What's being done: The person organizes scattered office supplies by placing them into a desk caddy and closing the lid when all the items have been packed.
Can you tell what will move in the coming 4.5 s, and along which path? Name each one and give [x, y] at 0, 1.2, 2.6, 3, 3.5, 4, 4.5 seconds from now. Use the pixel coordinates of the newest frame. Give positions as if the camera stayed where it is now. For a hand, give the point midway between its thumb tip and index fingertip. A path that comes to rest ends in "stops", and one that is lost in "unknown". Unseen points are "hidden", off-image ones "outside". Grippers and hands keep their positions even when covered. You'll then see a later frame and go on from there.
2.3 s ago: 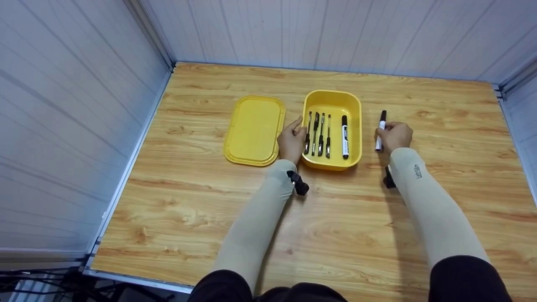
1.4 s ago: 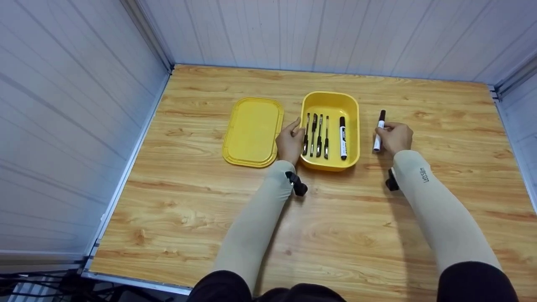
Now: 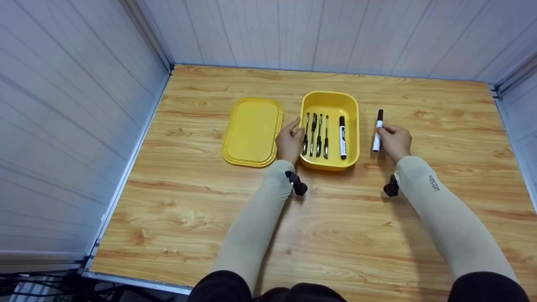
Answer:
white marker with black cap: [378, 131] [378, 133] [364, 133] [361, 134] [358, 133] [354, 131] [349, 130]
right hand: [376, 124] [375, 126] [361, 126] [359, 126] [356, 125] [351, 125] [345, 123]

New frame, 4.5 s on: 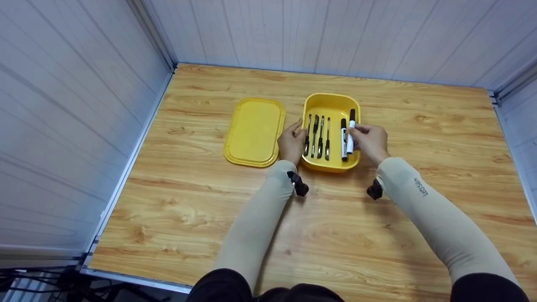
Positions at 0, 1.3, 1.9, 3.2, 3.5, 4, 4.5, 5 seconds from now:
white marker with black cap: [351, 132] [338, 132] [337, 134] [335, 137] stops
right hand: [347, 125] [333, 129] [334, 132] [334, 137] [333, 137] stops

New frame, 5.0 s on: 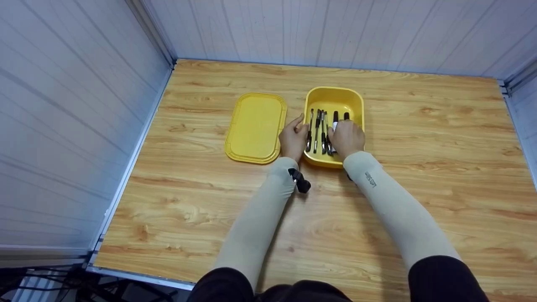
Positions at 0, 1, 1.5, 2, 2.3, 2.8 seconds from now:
left hand: [303, 117] [303, 116] [261, 112] [225, 144] stops
right hand: [332, 131] [359, 104] stops

